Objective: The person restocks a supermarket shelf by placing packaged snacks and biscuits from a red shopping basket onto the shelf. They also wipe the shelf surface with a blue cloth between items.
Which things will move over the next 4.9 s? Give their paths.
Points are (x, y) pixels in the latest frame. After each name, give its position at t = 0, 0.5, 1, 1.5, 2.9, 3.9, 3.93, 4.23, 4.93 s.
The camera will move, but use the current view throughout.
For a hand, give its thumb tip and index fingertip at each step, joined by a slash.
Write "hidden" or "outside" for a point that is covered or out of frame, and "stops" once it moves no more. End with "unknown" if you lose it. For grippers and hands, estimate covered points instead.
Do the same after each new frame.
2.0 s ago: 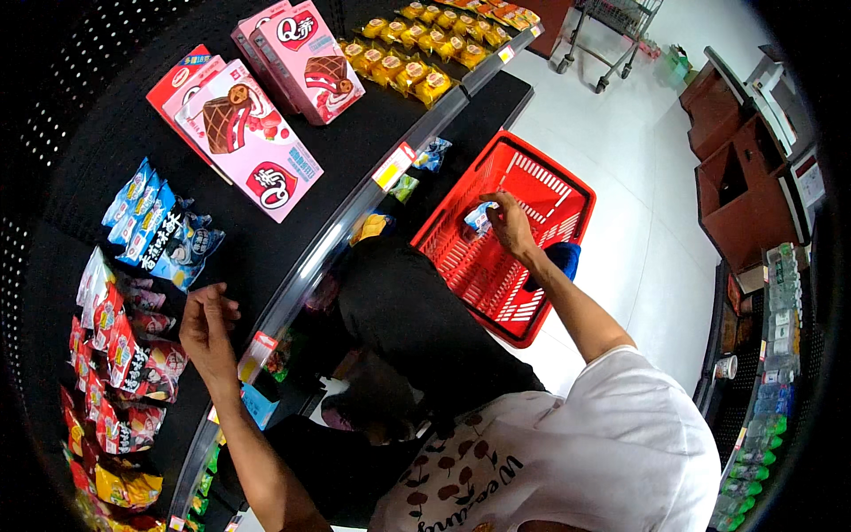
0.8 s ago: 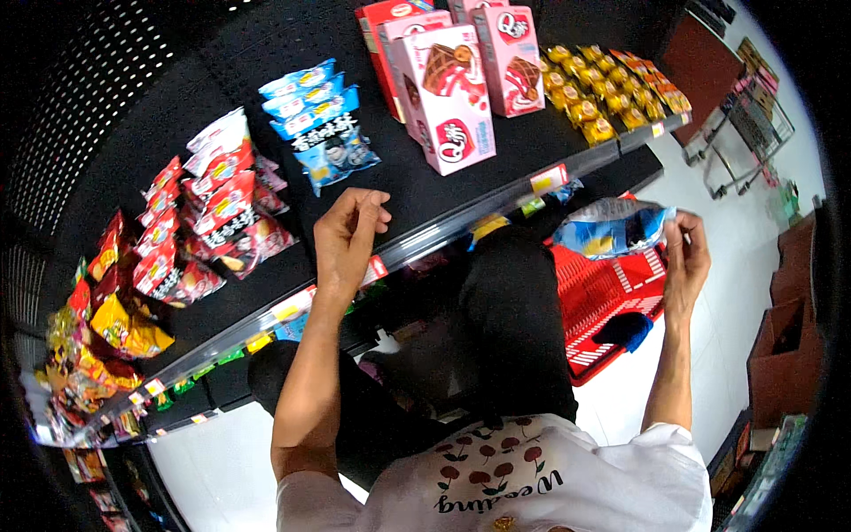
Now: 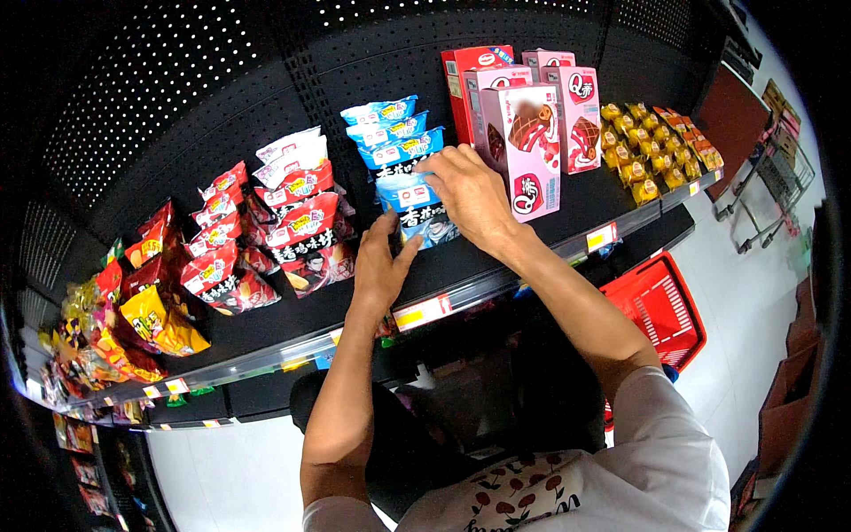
red shopping basket: (649, 322) (649, 322) (649, 322) (649, 322) (637, 332) (667, 300) (666, 300) (663, 304) (672, 300)
left hand: (417, 243)/(397, 217) (414, 242)/(398, 223) (406, 234)/(398, 225) (399, 236)/(383, 222) (492, 360)/(493, 351) (513, 440)/(511, 436) (514, 441)/(512, 438) (514, 459)/(512, 457) (552, 427)/(548, 426)
right hand: (436, 179)/(429, 170) (459, 224)/(462, 197) (453, 226)/(457, 199) (454, 228)/(460, 201) (575, 377)/(576, 380) (632, 333)/(640, 337) (632, 333)/(640, 338) (635, 349)/(641, 350) (627, 345)/(633, 341)

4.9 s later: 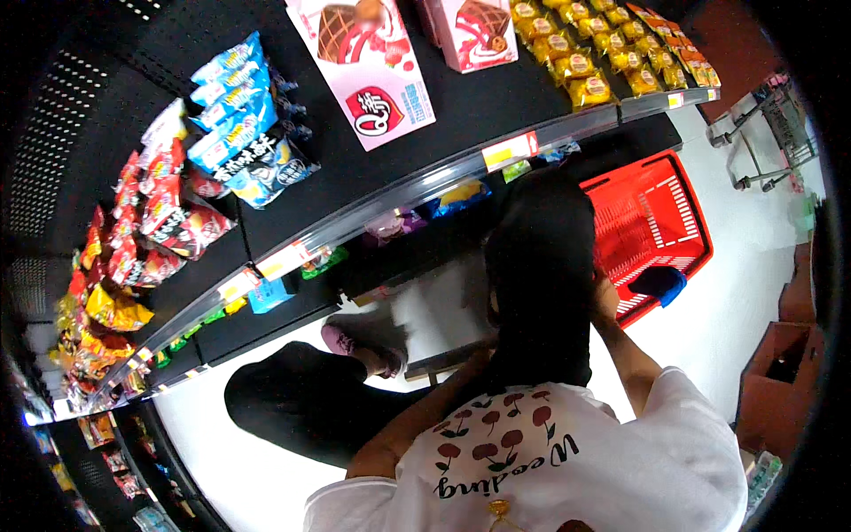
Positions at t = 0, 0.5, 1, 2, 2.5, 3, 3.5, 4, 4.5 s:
red shopping basket: (638, 237) (642, 233) (642, 237) (659, 243) (667, 228) stops
pink Q cake box: (363, 64) (363, 64) (363, 64) (363, 64) (368, 55) (370, 60) (381, 73) (432, 78) (659, 106)
left hand: (490, 363)/(488, 360) (486, 360)/(484, 358) (487, 352)/(487, 351) (460, 245)/(473, 239) (359, 81)/(310, 56) (373, 100)/(328, 84) (387, 109)/(334, 95) (404, 134)/(355, 99) (449, 116)/(393, 59)
right hand: (585, 277)/(594, 273) (582, 275)/(593, 265) (595, 307)/(596, 297) (573, 273)/(577, 254) (587, 237)/(595, 219) (410, 51)/(424, 16) (407, 81)/(427, 54) (437, 118)/(463, 18) (665, 157)/(706, 88)

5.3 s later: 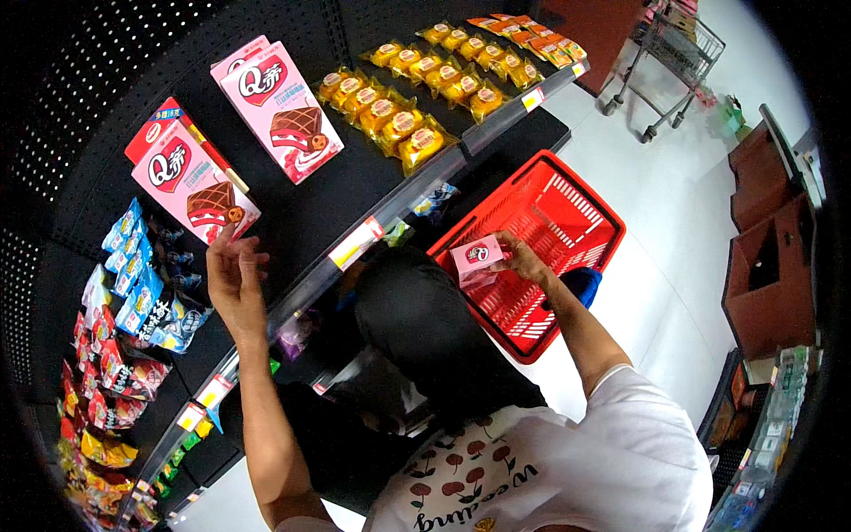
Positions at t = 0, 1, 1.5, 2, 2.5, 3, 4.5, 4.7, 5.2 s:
pink Q cake box: (197, 186) (197, 186) (197, 186) (192, 191) (204, 180) (207, 189) (245, 271) (455, 253) (523, 290)
left hand: (246, 247)/(233, 226) (247, 246)/(237, 230) (233, 258)/(222, 238) (210, 233)/(177, 225) (221, 214)/(187, 209) (223, 219)/(193, 216) (295, 252)/(228, 206) (253, 237)/(213, 203) (247, 239)/(222, 212)
right hand: (491, 268)/(485, 238) (488, 271)/(512, 227) (490, 269)/(515, 228) (413, 180)/(410, 140) (226, 175)/(239, 135) (228, 190)/(244, 163) (357, 242)/(344, 116) (525, 221)/(536, 126) (534, 301)/(527, 260)

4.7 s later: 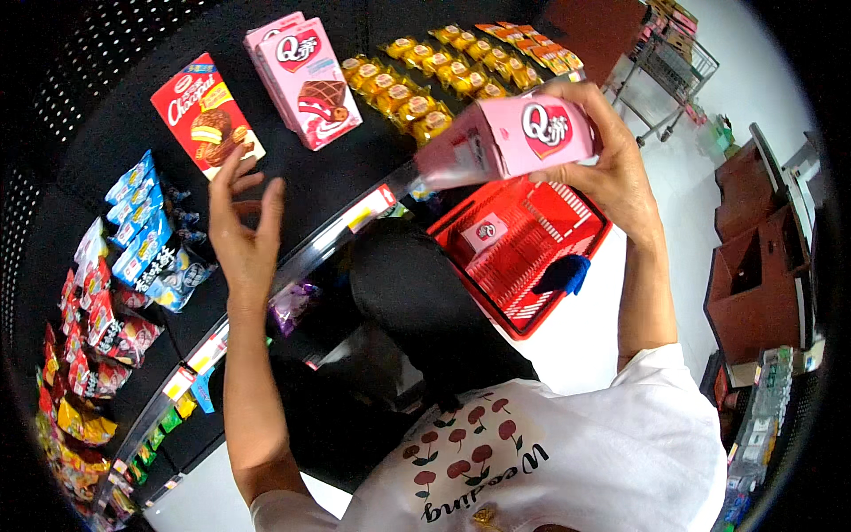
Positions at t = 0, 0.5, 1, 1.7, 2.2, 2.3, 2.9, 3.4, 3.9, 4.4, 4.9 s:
pink Q cake box: (508, 140) (522, 254) (491, 252) (500, 253) stops
red Chocopai box: (209, 117) (209, 117) (209, 117) (209, 117) (200, 125) (199, 124) (209, 122) (228, 153) (268, 140) (478, 143) (536, 272)
left hand: (277, 184)/(243, 147) (266, 190)/(245, 162) (271, 190)/(251, 165) (269, 191)/(253, 167) (232, 177)/(201, 165) (225, 175)/(190, 168) (230, 170)/(189, 167) (242, 196)/(204, 176) (278, 204)/(237, 174) (307, 193)/(263, 145) (267, 187)/(246, 166)
right hand: (533, 174)/(544, 98) (527, 278)/(522, 238) (503, 268)/(505, 231) (527, 255)/(526, 220) (301, 160)/(294, 118) (247, 150)/(254, 107) (231, 139)/(251, 101) (249, 179)/(246, 124) (309, 154)/(257, 51) (508, 162)/(501, 77) (566, 287)/(549, 241)

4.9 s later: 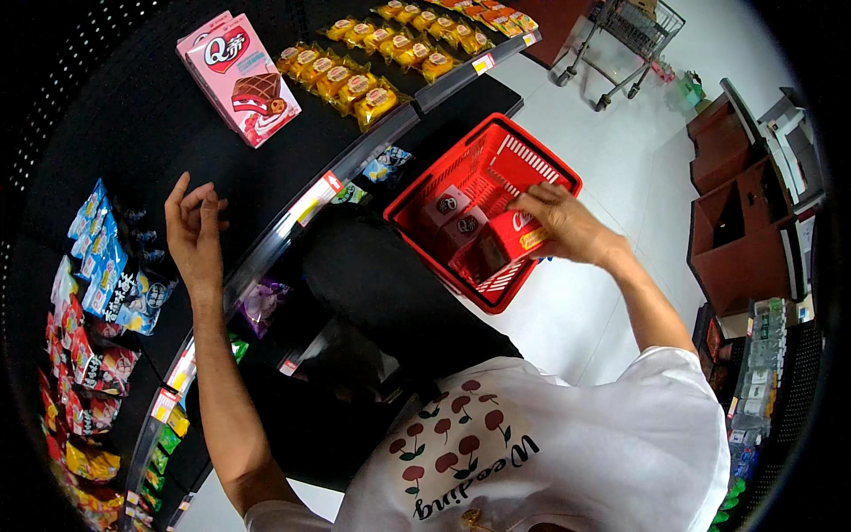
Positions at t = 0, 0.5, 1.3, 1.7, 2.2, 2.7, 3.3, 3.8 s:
red Chocopai box: (503, 243) (486, 260) (486, 247) stops
pink Q cake box: (243, 80) (243, 80) (243, 80) (243, 80) (249, 84) (251, 111) (238, 131) (286, 122)
left hand: (210, 194)/(190, 175) (218, 198)/(199, 179) (231, 195)/(212, 176) (240, 170)/(212, 153) (266, 138)/(234, 122) (263, 161)/(225, 140) (259, 189)/(215, 166) (269, 190)/(207, 144)
right hand: (537, 256)/(514, 209) (498, 265)/(483, 241) (464, 211)/(451, 183) (307, 104)/(312, 66) (259, 80)/(287, 53) (262, 135)/(264, 93) (284, 141)/(242, 35) (374, 123)/(337, 42)

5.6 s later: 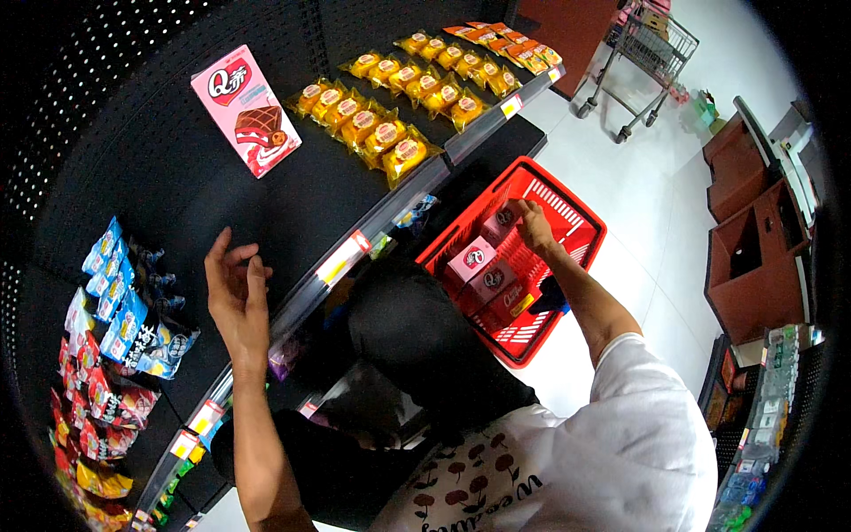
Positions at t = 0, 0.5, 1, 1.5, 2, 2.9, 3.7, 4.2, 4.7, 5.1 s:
blue cloth: (552, 295) (552, 295) (552, 295) (552, 295) (552, 295) (552, 295) (552, 295) (555, 293) (562, 294) (589, 272)
pink Q cake box: (247, 112) (247, 112) (242, 116) (223, 164) (269, 175) (566, 221) (516, 235) stops
left hand: (256, 258)/(231, 231) (261, 247)/(233, 220) (237, 228)/(213, 211) (244, 228)/(202, 215) (288, 254)/(252, 225) (278, 250)/(253, 219) (277, 261)/(253, 233) (276, 264)/(251, 237) (284, 279)/(265, 249) (275, 289)/(259, 260)
right hand: (520, 223)/(511, 200) (421, 158)/(415, 129) (251, 112)/(277, 94) (245, 155)/(249, 130) (300, 163)/(276, 61) (582, 227)/(574, 189) (532, 251)/(522, 223) (565, 272)/(586, 246) (574, 283)/(581, 282) (598, 258)/(595, 251)

